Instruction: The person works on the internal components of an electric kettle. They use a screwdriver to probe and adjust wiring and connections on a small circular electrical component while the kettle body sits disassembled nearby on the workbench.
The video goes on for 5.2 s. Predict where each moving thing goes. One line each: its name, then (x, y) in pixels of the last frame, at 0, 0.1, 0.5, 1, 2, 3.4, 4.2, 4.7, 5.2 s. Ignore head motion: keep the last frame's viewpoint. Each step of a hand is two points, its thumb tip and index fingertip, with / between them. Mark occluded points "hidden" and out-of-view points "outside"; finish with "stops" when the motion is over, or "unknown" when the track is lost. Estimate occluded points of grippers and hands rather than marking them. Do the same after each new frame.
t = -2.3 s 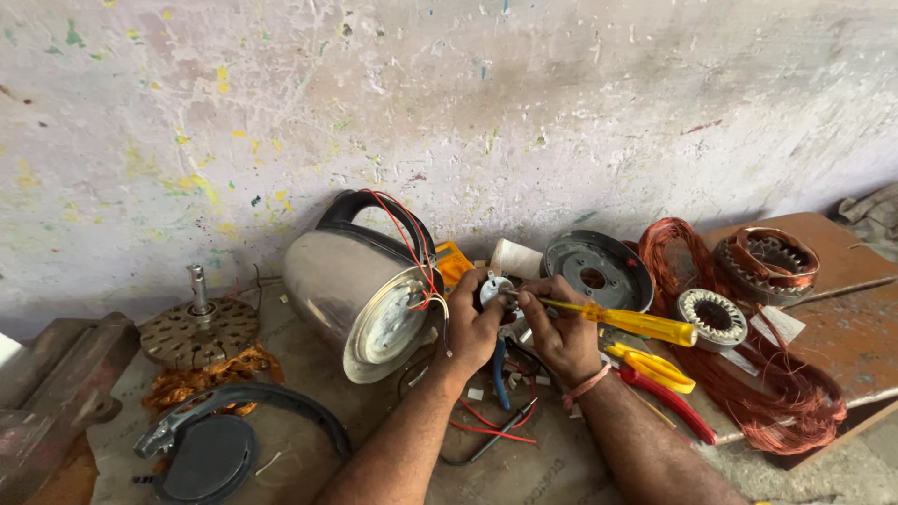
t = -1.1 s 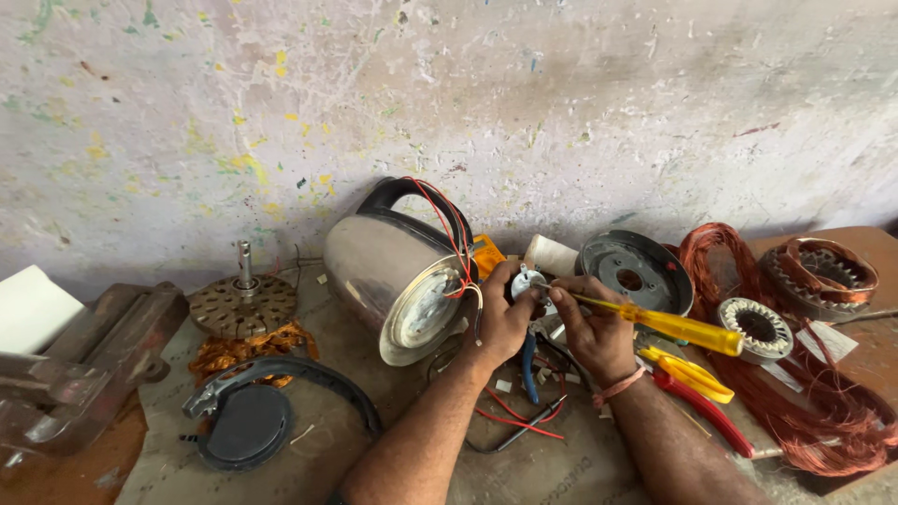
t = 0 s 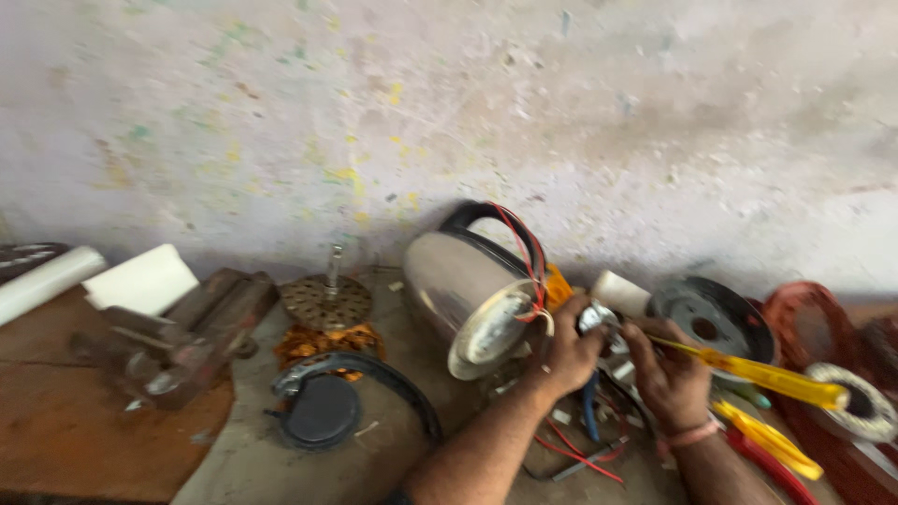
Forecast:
yellow-handled screwdriver: (730, 365) (721, 370) (733, 361) (746, 363) (744, 372) (732, 373) (736, 382) (740, 397) (733, 382)
left hand: (601, 326)/(592, 303) (602, 327)/(595, 308) (602, 333)/(600, 312) (606, 329)/(603, 308) (615, 331)/(612, 315) (607, 330)/(607, 317) (594, 330)/(591, 314) (596, 331)/(596, 307) (600, 331)/(602, 312)
right hand: (626, 331)/(627, 327) (626, 331)/(628, 327) (629, 331)/(629, 333) (645, 331)/(636, 328) (638, 335)/(637, 334) (632, 334)/(633, 333) (630, 337)/(632, 335) (646, 340)/(638, 333) (642, 345)/(635, 344)

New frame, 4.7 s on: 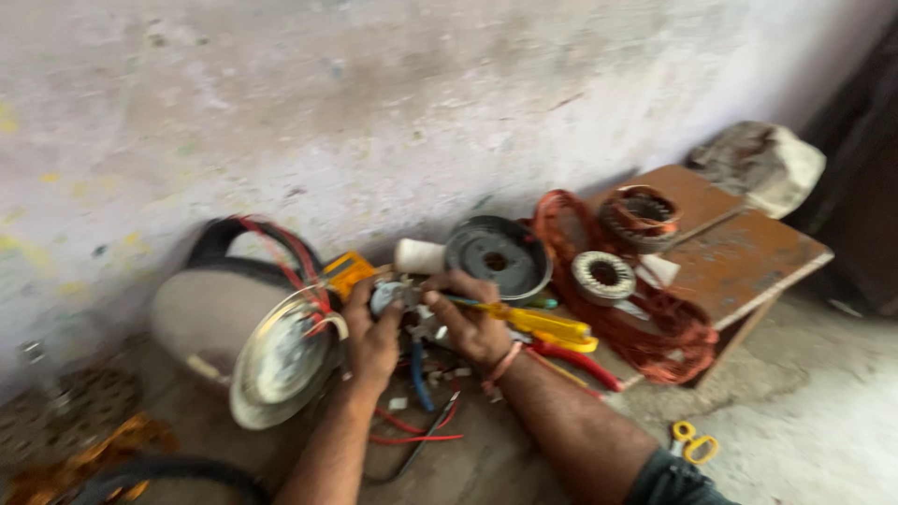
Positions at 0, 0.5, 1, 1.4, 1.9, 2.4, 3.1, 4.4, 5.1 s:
round metal kettle thermostat: (389, 297) (393, 299) (399, 299) (411, 304) (410, 310) (413, 313) (404, 297) (399, 297) (394, 293)
yellow-handled screwdriver: (511, 314) (505, 302) (428, 241) (421, 276) (421, 276) (421, 276) (418, 271) (507, 214) (502, 305)
left hand: (397, 303)/(390, 280) (400, 302)/(396, 283) (404, 299)/(384, 267) (416, 298)/(414, 281) (418, 303)/(418, 295) (417, 309)/(416, 296) (420, 315)/(399, 267) (419, 312)/(403, 281) (417, 303)/(396, 276)
right hand: (427, 297)/(421, 293) (428, 303)/(425, 304) (429, 286)/(449, 280) (471, 326)/(481, 302) (473, 362)/(477, 341) (472, 361)/(482, 349) (447, 324)/(448, 315) (458, 283)/(448, 267) (419, 294)/(424, 290)

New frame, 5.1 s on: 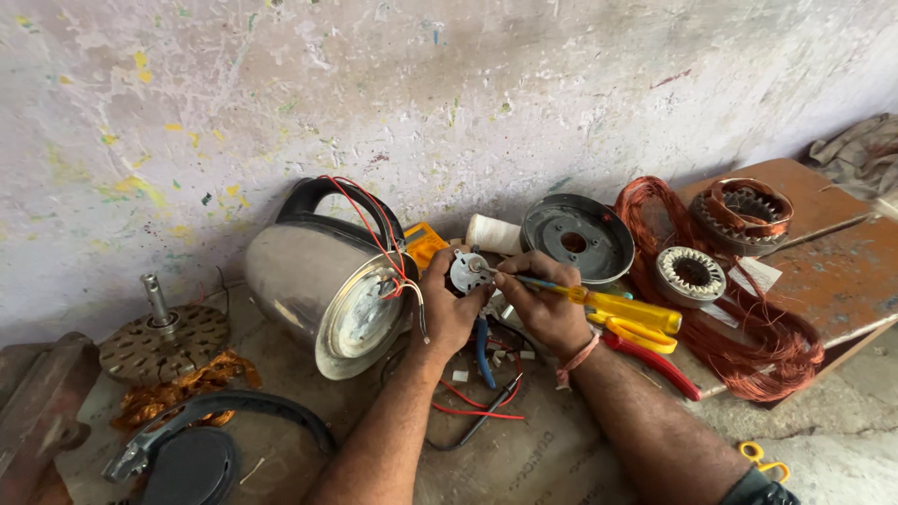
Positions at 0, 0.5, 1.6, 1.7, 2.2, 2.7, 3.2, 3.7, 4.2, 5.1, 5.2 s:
round metal kettle thermostat: (470, 272) (466, 272) (473, 274) (470, 276) (467, 272) (466, 271) (469, 272) (469, 275) (470, 276) (494, 288) (490, 275)
yellow-handled screwdriver: (589, 299) (586, 308) (592, 303) (591, 302) (583, 306) (583, 308) (583, 311) (581, 318) (578, 316) (575, 334) (586, 322)
left hand: (492, 285)/(474, 254) (493, 278)/(473, 254) (491, 288)/(480, 259) (491, 287)/(480, 260) (492, 279)/(477, 260) (491, 279)/(477, 261) (492, 280)/(475, 255) (489, 284)/(470, 255) (490, 285)/(475, 259) (518, 306)/(491, 261) (512, 297)/(487, 254)
right hand: (498, 276)/(504, 272) (494, 278)/(500, 273) (496, 273)/(506, 273) (495, 275)/(505, 275) (491, 277)/(499, 275) (492, 279)/(498, 275) (494, 278)/(500, 272) (490, 286)/(495, 279) (488, 284)/(492, 278) (520, 254)/(515, 254) (528, 256)/(520, 253)

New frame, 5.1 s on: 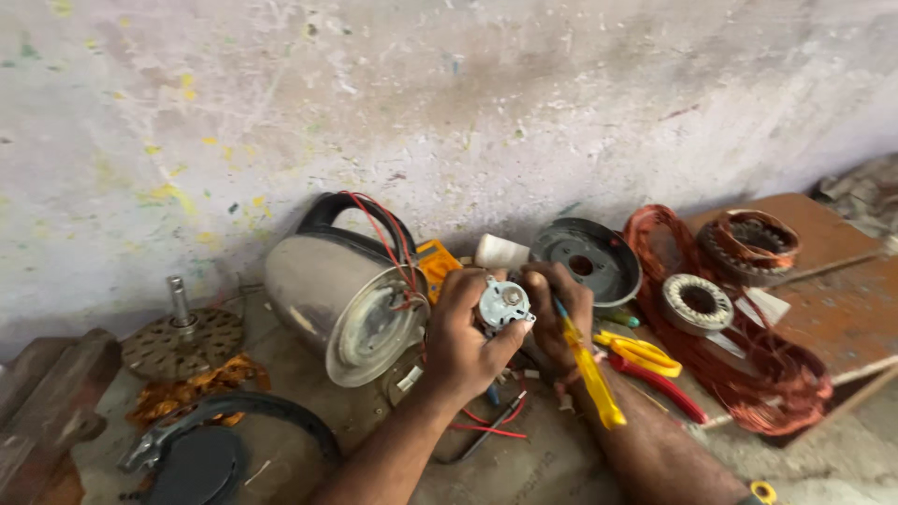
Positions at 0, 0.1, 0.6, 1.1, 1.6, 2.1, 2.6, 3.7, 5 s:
round metal kettle thermostat: (504, 304) (500, 292) (500, 306) (494, 304) (496, 306) (492, 305) (484, 301) (488, 305) (492, 302)
yellow-handled screwdriver: (581, 353) (592, 342) (592, 329) (572, 340) (584, 320) (574, 327) (583, 314) stops
left hand: (526, 323)/(501, 278) (520, 315)/(497, 271) (509, 321)/(500, 277) (504, 319)/(492, 277) (506, 322)/(489, 283) (503, 322)/(490, 288) (503, 321)/(485, 296) (459, 277)/(471, 301) (474, 289)/(480, 273)
right hand: (529, 273)/(524, 273) (537, 276)/(529, 273) (521, 300)/(503, 289) (508, 301)/(498, 297) (513, 292)/(498, 292) (499, 298)/(496, 305) (514, 274)/(497, 298) (497, 308)/(496, 300) (506, 295)/(492, 295)

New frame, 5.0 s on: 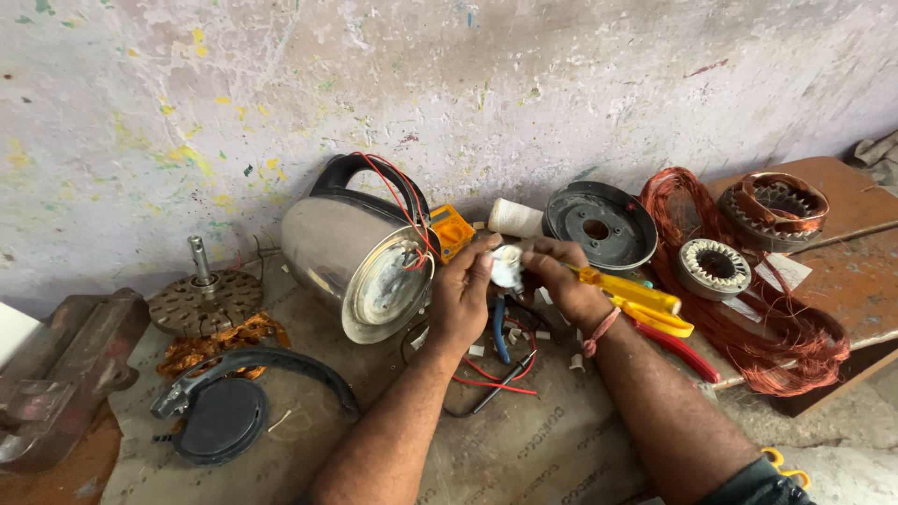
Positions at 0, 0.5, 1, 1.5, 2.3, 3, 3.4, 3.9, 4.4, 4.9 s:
round metal kettle thermostat: (507, 267) (490, 264) (483, 258) (483, 260) (479, 261) (482, 261) (479, 258) (485, 260) stops
yellow-handled screwdriver: (599, 279) (598, 289) (624, 270) (602, 274) (595, 284) (593, 296) (596, 297) (611, 299) (605, 295) (602, 293)
left hand: (488, 253)/(494, 237) (509, 289)/(498, 242) (502, 272)/(478, 235) (505, 270)/(482, 238) (502, 270)/(480, 243) (501, 272)/(479, 239) (497, 272)/(478, 238) (504, 275)/(485, 236) stops
right hand: (521, 260)/(507, 261) (522, 257)/(518, 240) (529, 252)/(513, 251) (508, 267)/(510, 262) (502, 268)/(512, 265) (503, 268)/(510, 265) (502, 273)/(507, 274) (513, 264)/(520, 265) (510, 267)/(515, 266) (508, 268)/(512, 266)

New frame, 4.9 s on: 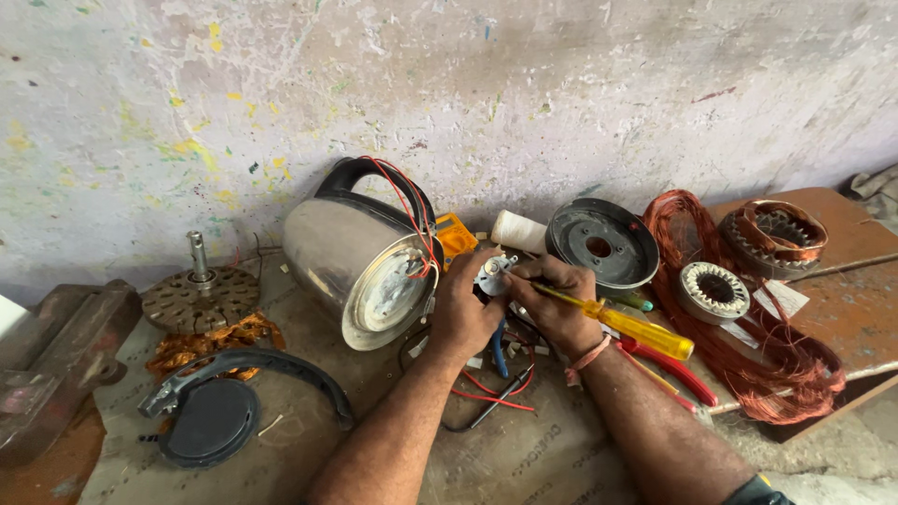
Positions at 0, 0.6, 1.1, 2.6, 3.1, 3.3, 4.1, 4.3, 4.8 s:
round metal kettle thermostat: (494, 276) (493, 278) (495, 280) (495, 279) (496, 281) (495, 282) (498, 280) (517, 296) (532, 298)
yellow-handled screwdriver: (603, 314) (619, 303) (621, 299) (613, 302) (614, 303) (613, 304) (639, 308) (602, 333) (603, 331)
left hand: (505, 292)/(498, 255) (501, 295)/(497, 252) (504, 297)/(500, 255) (504, 298)/(499, 256) (505, 299)/(501, 257) (507, 300)/(501, 256) (516, 300)/(505, 259) (539, 321)/(526, 270) (554, 321)/(541, 264)
right hand: (510, 283)/(514, 281) (520, 277)/(523, 275) (521, 275)/(524, 273) (517, 276)/(521, 274) (515, 277)/(520, 276) (515, 276)/(520, 277) (555, 247)/(551, 254) (551, 254)/(546, 255) (550, 257)/(542, 255)

